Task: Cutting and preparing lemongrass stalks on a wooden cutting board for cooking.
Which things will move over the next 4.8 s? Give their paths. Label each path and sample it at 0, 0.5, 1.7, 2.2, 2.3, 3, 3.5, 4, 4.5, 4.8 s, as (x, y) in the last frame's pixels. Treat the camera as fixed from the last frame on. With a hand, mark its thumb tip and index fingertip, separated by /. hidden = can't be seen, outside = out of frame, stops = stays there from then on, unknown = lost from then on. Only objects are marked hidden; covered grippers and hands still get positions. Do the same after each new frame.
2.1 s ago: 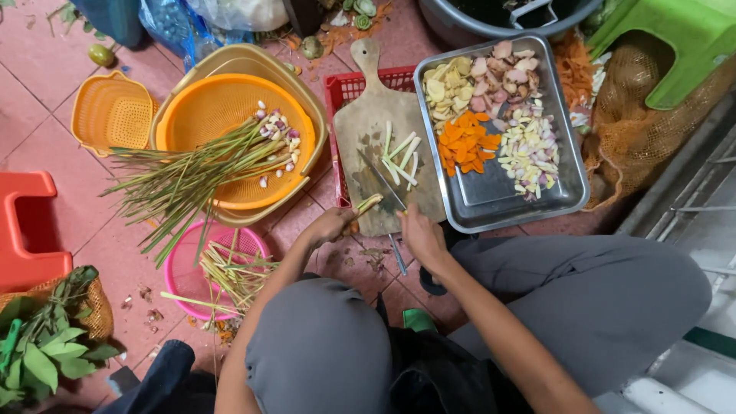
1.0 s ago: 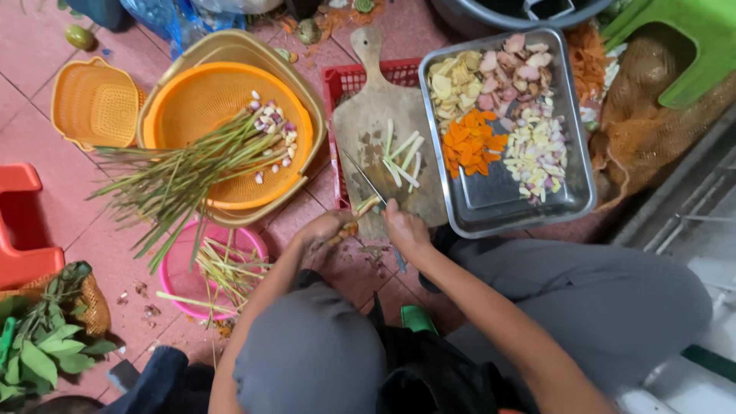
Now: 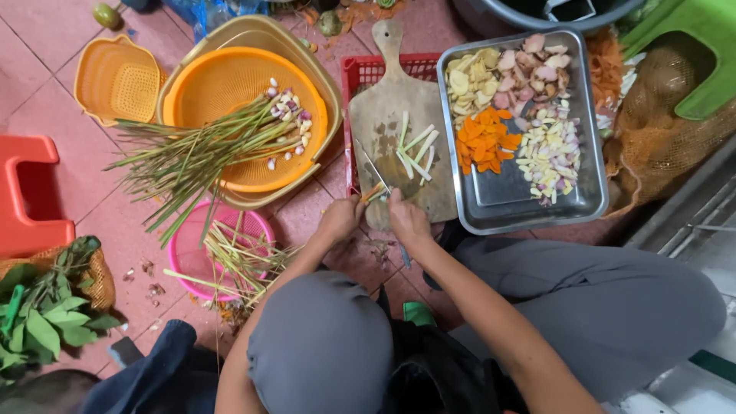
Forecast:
yellow-handled kitchen knife: (382, 181) (389, 182) (370, 175) (357, 211) (363, 202) (345, 207) (347, 201) (364, 192) (386, 184) (393, 185)
small bunch of lemongrass stalks: (333, 228) (254, 237) (324, 257) (262, 257) (242, 272) (288, 249) (344, 248) (355, 242) (359, 247) (352, 245)
left hand: (365, 204)/(358, 207) (296, 207)/(288, 209) (356, 213)/(354, 207) (256, 218)/(261, 216) (207, 233)/(211, 233) (242, 221)/(252, 216) (297, 213)/(300, 206) (300, 217)/(302, 207) (336, 213)/(344, 210) (354, 213)/(359, 211)
right hand: (389, 203)/(398, 204) (399, 205)/(410, 200) (375, 207)/(383, 198) (363, 242)/(370, 237) (366, 234)/(369, 230) (339, 242)/(345, 234) (340, 236)/(343, 230) (356, 226)/(358, 219) (382, 210)/(374, 205) (402, 206)/(396, 185)

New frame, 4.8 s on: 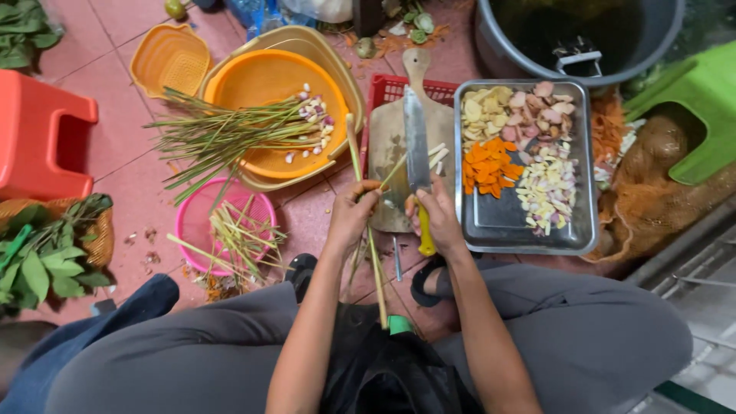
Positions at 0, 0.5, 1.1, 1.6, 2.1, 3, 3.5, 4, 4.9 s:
yellow-handled kitchen knife: (419, 170) (396, 195) (376, 176) (436, 169) (430, 161) (379, 190) (395, 175) (391, 187) (401, 193)
small bunch of lemongrass stalks: (368, 221) (363, 229) (368, 224) (272, 229) (178, 217) (350, 201) (366, 196) (360, 198) (373, 211)
left hand: (377, 191)/(381, 191) (386, 197)/(386, 204) (383, 194)/(385, 193) (241, 213)/(245, 210) (191, 218)/(142, 206) (345, 185)/(340, 173) (205, 224)/(204, 226) (353, 177)/(357, 169) (372, 198)/(371, 186)
right hand: (423, 190)/(420, 172) (414, 203)/(392, 193) (390, 200)/(388, 180) (435, 171)/(428, 184) (433, 165)/(425, 172) (358, 215)/(360, 203) (373, 210)/(372, 202) (375, 206)/(377, 197) (385, 217)/(387, 214)

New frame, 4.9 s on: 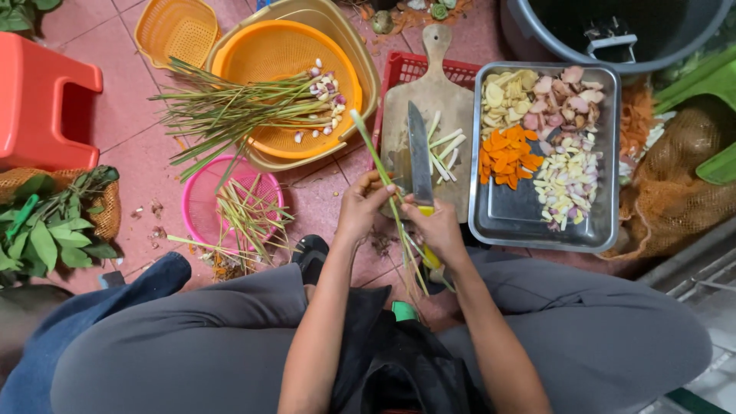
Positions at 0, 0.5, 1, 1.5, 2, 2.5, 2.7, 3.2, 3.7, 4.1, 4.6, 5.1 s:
yellow-handled kitchen knife: (422, 184) (538, 165) (291, 186) (384, 140) (445, 105) (280, 191) (356, 152) (386, 161) (407, 183) (426, 154) (540, 150) (519, 136)
small bunch of lemongrass stalks: (391, 201) (309, 191) (368, 206) (387, 198) (378, 203) (388, 206) (359, 199) (359, 204) (328, 202) (246, 208) hidden hidden
left hand: (391, 188)/(391, 175) (308, 169)/(306, 166) (366, 184)/(373, 180) (391, 181)/(394, 177) (382, 185)/(389, 182) (392, 189)/(396, 186) (367, 185)/(365, 179) (377, 184)/(376, 179) (362, 170)/(360, 158) (232, 197)/(235, 200) (267, 123)/(267, 116) (291, 124)/(290, 128)
right hand: (404, 208)/(405, 204) (516, 187)/(516, 184) (288, 215)/(294, 190) (390, 154)/(410, 113) (438, 107)/(439, 98) (285, 196)/(283, 159) (363, 171)/(359, 127) (402, 188)/(398, 161) (417, 180)/(433, 163) (434, 171)/(443, 141) (525, 171)/(546, 138) (510, 154)/(528, 117)

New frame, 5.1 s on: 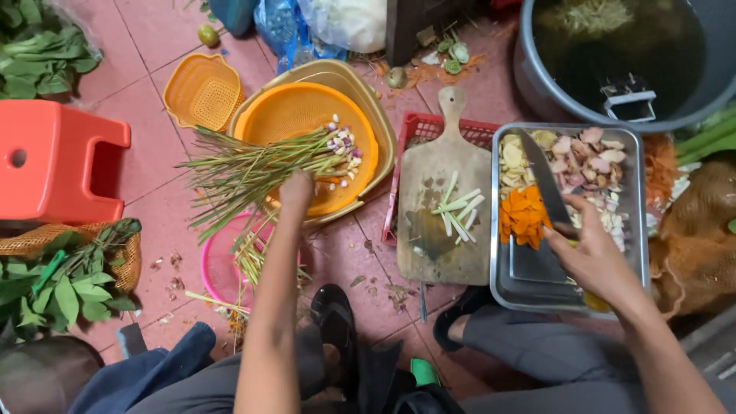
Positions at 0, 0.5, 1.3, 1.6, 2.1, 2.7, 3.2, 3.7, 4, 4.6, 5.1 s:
yellow-handled kitchen knife: (558, 213) (512, 220) (489, 244) (460, 242) (428, 247) (468, 220) (464, 250) (446, 252) (420, 259) (410, 258) (420, 259)
single lemongrass stalk: (293, 181) (411, 255) (397, 283) (394, 285) (385, 297) hidden hidden hidden hidden hidden hidden
short pale lemongrass piece: hidden hidden hidden hidden hidden hidden hidden (398, 271) (404, 284) (404, 289) (407, 290)
left hand: (308, 178)/(307, 180) (412, 242)/(425, 242) (416, 277)/(423, 270) (423, 276)/(421, 264) (427, 272)/(423, 267) (333, 234)/(333, 231) (406, 252)/(415, 244) (398, 250)/(401, 238) (399, 267)/(402, 257) (399, 276)/(399, 265) (402, 277)/(402, 263)
right hand: (548, 232)/(566, 192) (511, 243)/(525, 208) (481, 267)/(494, 240) (468, 266)/(485, 227) (442, 277)/(446, 244) (469, 234)/(479, 226) (458, 259)/(454, 261) (436, 269)/(434, 257) (424, 271)/(424, 246) (414, 275)/(413, 254) (413, 272)/(413, 259)

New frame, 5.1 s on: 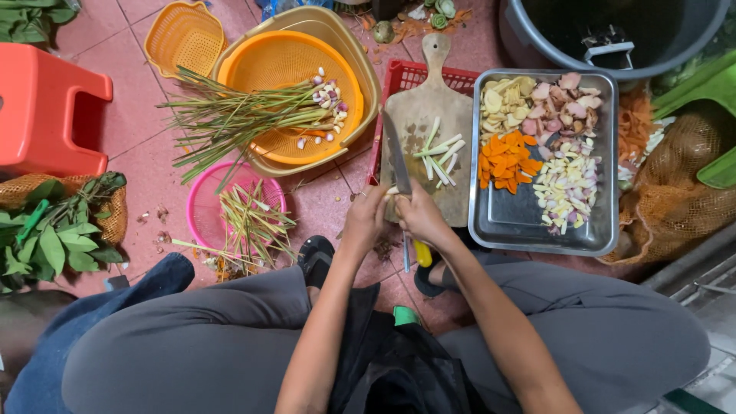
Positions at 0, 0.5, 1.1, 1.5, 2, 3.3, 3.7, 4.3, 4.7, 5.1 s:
yellow-handled kitchen knife: (404, 186) (440, 216) (401, 240) (394, 238) (405, 189) (430, 168) (435, 179) (451, 178) (386, 183) (385, 180)
short pale lemongrass piece: (388, 193) (408, 163) (414, 161) (414, 161) hidden hidden hidden hidden hidden hidden
thick lemongrass stalk: hidden hidden hidden (301, 118) (278, 45) (393, 164) (407, 199) (406, 188) (363, 185) (363, 187)
left hand: (386, 199)/(386, 186) (406, 164)/(403, 151) (310, 128)/(306, 116) (313, 121)/(312, 115) (283, 43)/(279, 28) (388, 160)/(388, 154) (333, 181)/(326, 178) (409, 199)/(417, 185) (359, 185)/(361, 179) (363, 188)/(364, 180)
right hand: (397, 198)/(397, 187) (429, 219)/(433, 230) (393, 249)/(393, 259) (385, 252)/(381, 252) (399, 202)/(409, 176) (425, 179)/(440, 169) (426, 181)/(427, 188) (445, 172)/(427, 154) (387, 196)/(395, 175) (387, 200)/(393, 176)

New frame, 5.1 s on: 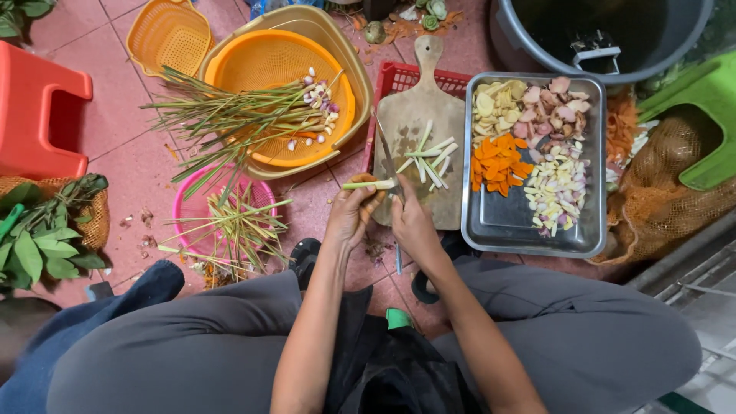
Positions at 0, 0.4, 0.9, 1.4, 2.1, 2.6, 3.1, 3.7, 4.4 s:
yellow-handled kitchen knife: (393, 178) (395, 176) (404, 185) (383, 181) (409, 188) (403, 174) (405, 178) (407, 190) (405, 178)
thick lemongrass stalk: (369, 185) (371, 188) (374, 189) (377, 199) (393, 192) (394, 188) (392, 192) (393, 189) (385, 193)
left hand: (369, 187)/(370, 179) (372, 189)/(372, 181) (379, 193)/(379, 182) (380, 193)/(386, 211) (397, 185)/(394, 190) (398, 190)/(394, 203) (396, 197)/(382, 192) (395, 191)/(396, 188) (397, 198)/(382, 195)

